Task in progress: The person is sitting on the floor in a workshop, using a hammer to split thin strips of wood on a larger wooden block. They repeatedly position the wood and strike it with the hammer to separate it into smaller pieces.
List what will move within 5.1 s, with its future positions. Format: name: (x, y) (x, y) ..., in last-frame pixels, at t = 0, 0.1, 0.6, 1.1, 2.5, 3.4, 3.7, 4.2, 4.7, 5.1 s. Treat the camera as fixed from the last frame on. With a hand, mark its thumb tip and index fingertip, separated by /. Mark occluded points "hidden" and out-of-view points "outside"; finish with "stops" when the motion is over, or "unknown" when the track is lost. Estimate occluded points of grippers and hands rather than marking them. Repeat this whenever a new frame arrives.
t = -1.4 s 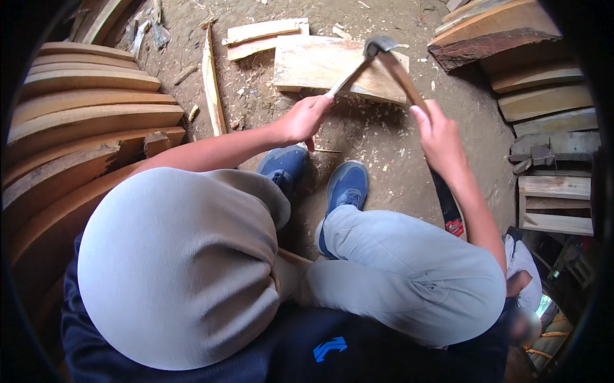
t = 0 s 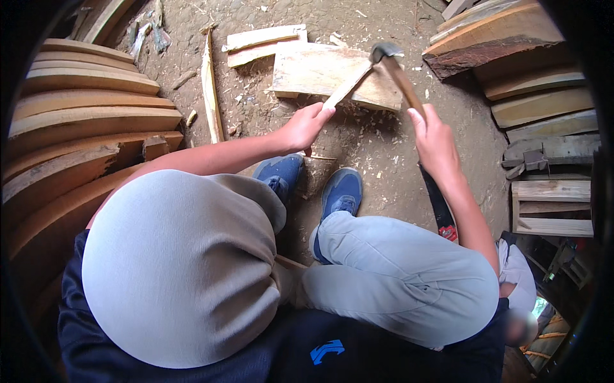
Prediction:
claw hammer with wooden handle: (398, 75) (416, 64) (400, 79) (391, 88) (376, 81) (383, 96) (391, 90) (407, 88) (379, 95) (393, 83)
pale flat wood strip: (343, 89) (345, 87) (345, 90) (341, 91) (338, 92) (332, 100) (339, 95) (347, 87) stops
left hand: (335, 105)/(329, 117) (335, 106)/(328, 118) (334, 110)/(325, 118) (332, 108)/(322, 118) (329, 101)/(321, 120) (328, 119)/(315, 124) (324, 112)/(314, 128) (329, 103)/(316, 121) (332, 101)/(324, 123) (340, 102)/(332, 122)
right hand: (412, 110)/(422, 116) (413, 112)/(421, 119) (409, 123)/(415, 124) (403, 123)/(411, 124) (396, 122)/(403, 120) (394, 132)/(401, 132) (401, 129)/(405, 133) (413, 132)/(419, 130) (402, 129)/(410, 128) (409, 125)/(418, 125)

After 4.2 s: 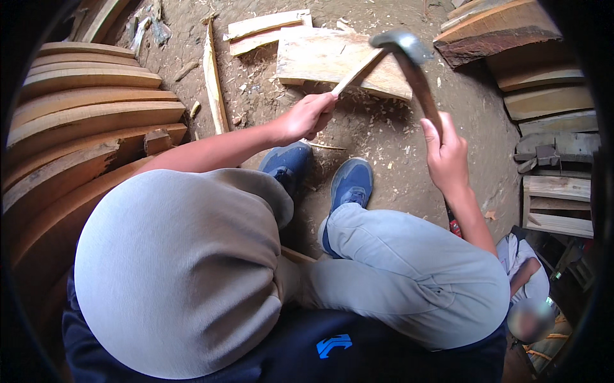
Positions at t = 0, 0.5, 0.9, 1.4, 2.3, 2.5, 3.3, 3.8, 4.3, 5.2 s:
claw hammer with wooden handle: (414, 76) (386, 84) (400, 71) (390, 76) (398, 85) (396, 85) (411, 72) (397, 79) (419, 61) (423, 68)
left hand: (334, 93)/(320, 112) (337, 90)/(329, 114) (344, 92)/(338, 113) (345, 92)/(336, 113) (342, 94)/(335, 112) (340, 93)/(334, 112) (331, 93)/(324, 109) (330, 93)/(327, 107) stops
right hand: (422, 122)/(428, 120) (411, 119)/(419, 118) (418, 115)/(427, 115) (414, 112)/(424, 114) (413, 123)/(421, 124) (412, 121)/(417, 122) (419, 113)/(418, 121) (411, 115)/(416, 119) (440, 106)/(443, 107) (430, 110)/(437, 110)

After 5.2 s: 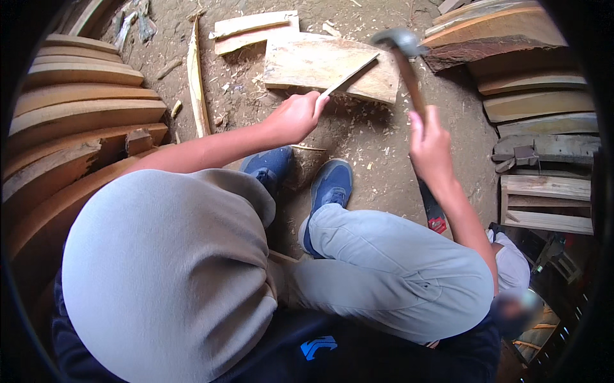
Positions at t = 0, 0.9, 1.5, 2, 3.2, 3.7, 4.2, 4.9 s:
claw hammer with wooden handle: (408, 73) (404, 71) (398, 82) (412, 71) (401, 103) stops
pale flat wood strip: (342, 81) (345, 78) (342, 82) (338, 79) (352, 119) (351, 126) (346, 132) (342, 127)
left hand: (325, 99)/(314, 107) (326, 98)/(313, 105) (326, 106)/(310, 107) (323, 101)/(305, 108) (327, 131)/(301, 134) (329, 134)/(297, 133) (336, 132)/(307, 149) (332, 131)/(333, 123)
right hand: (413, 114)/(419, 114) (414, 109)/(422, 112) (409, 114)/(416, 117) (412, 109)/(418, 107) (394, 122)/(395, 117) (389, 129)/(392, 127) (371, 141)/(360, 125) (367, 142)/(363, 124)

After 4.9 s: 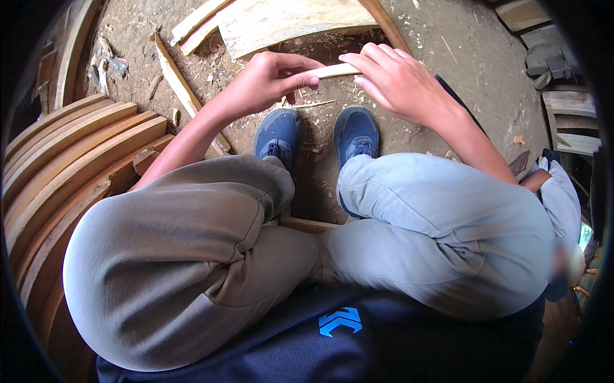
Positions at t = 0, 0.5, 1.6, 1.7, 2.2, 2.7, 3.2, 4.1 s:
pale flat wood strip: (331, 71) (325, 65) (334, 81) (336, 83) (339, 106) (334, 100) (325, 92) (310, 55)
thin wood sliver with bark: hidden hidden hidden hidden hidden (340, 63) (346, 47) (349, 49)
left hand: (319, 79)/(323, 69) (313, 71)/(316, 60) (315, 60)/(315, 61) (318, 62)/(318, 65) (336, 91)/(329, 90) (337, 88)/(320, 88) (332, 72)/(320, 71) (307, 40)/(301, 36)
right hand: (366, 78)/(354, 59) (363, 76)/(348, 58) (346, 90)/(343, 82) (346, 87)/(344, 77) (340, 76)/(334, 67) (343, 71)/(340, 63) (340, 55)/(343, 53) (384, 17)/(384, 24)

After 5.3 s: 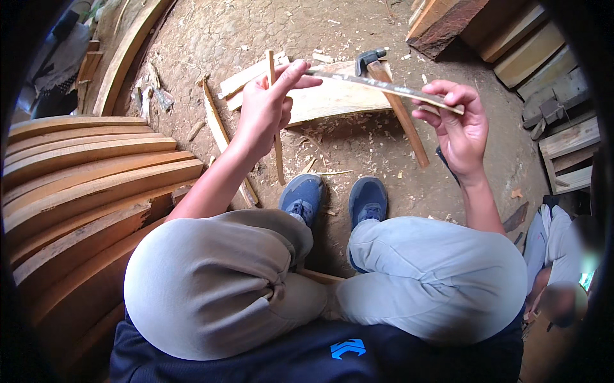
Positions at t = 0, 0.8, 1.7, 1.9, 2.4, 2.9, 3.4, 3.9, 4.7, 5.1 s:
claw hammer with wooden handle: (389, 91) (389, 91) (389, 91) (389, 91) (389, 91) (389, 91) (389, 91) (389, 91) (389, 91) (419, 77)
pale flat wood strip: (275, 117) (287, 115) (300, 133) (288, 128) (278, 121) (289, 124) (307, 116) (338, 103) (331, 116) (332, 111)
thin wood sliver with bark: (384, 87) (351, 109) (338, 124) (342, 111) (344, 115) (345, 139) (345, 162) stops
left hand: (300, 66)/(304, 70) (321, 86)/(318, 81) (329, 108)/(322, 101) (319, 95)/(311, 95) (294, 86)/(295, 96) (246, 53)/(269, 81) (246, 64)/(270, 76) (280, 79)/(290, 76) (314, 129)/(309, 150) (322, 127)/(321, 146)
right hand: (442, 106)/(445, 97) (375, 130)/(367, 120) (379, 143)/(364, 135) (377, 136)/(369, 127) (373, 140)/(373, 138) (336, 159)/(328, 134) (348, 145)/(334, 125) (393, 116)/(376, 106) (398, 125)/(411, 104) (418, 113)/(415, 106)

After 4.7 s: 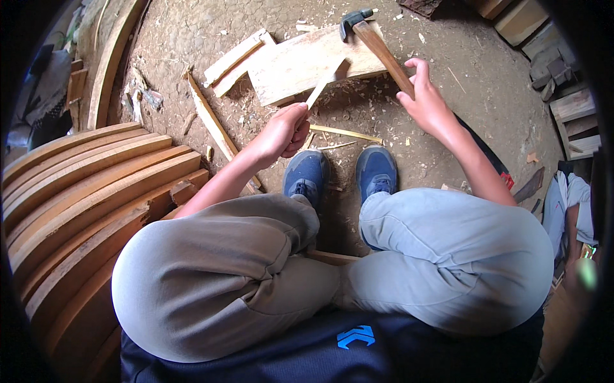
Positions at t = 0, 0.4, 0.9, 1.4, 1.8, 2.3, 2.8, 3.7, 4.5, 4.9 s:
claw hammer with wooden handle: (378, 48) (405, 32) (361, 58) (353, 67) (342, 66) (357, 49) (350, 48) (357, 48) (357, 46) (355, 64)
pale flat wood strip: (320, 86) (322, 81) (322, 79) (318, 87) (321, 83) (324, 80) (325, 80) (327, 80) stops
left hand: (304, 103)/(302, 126) (313, 100)/(315, 120) (316, 99)/(316, 120) (310, 96)/(315, 119) (313, 94)/(313, 117) (315, 94)/(316, 116) (314, 94)/(329, 109) (317, 92)/(320, 115) (318, 97)/(322, 112) (320, 99)/(319, 109)
right hand: (397, 88)/(410, 65) (417, 73)/(413, 66) (403, 90)/(406, 83) (397, 88)/(402, 80) (392, 86)/(397, 77) (395, 84)/(400, 73) (396, 77)/(403, 69) (398, 81)/(405, 73) (401, 79)/(408, 74) (401, 83)/(411, 79)

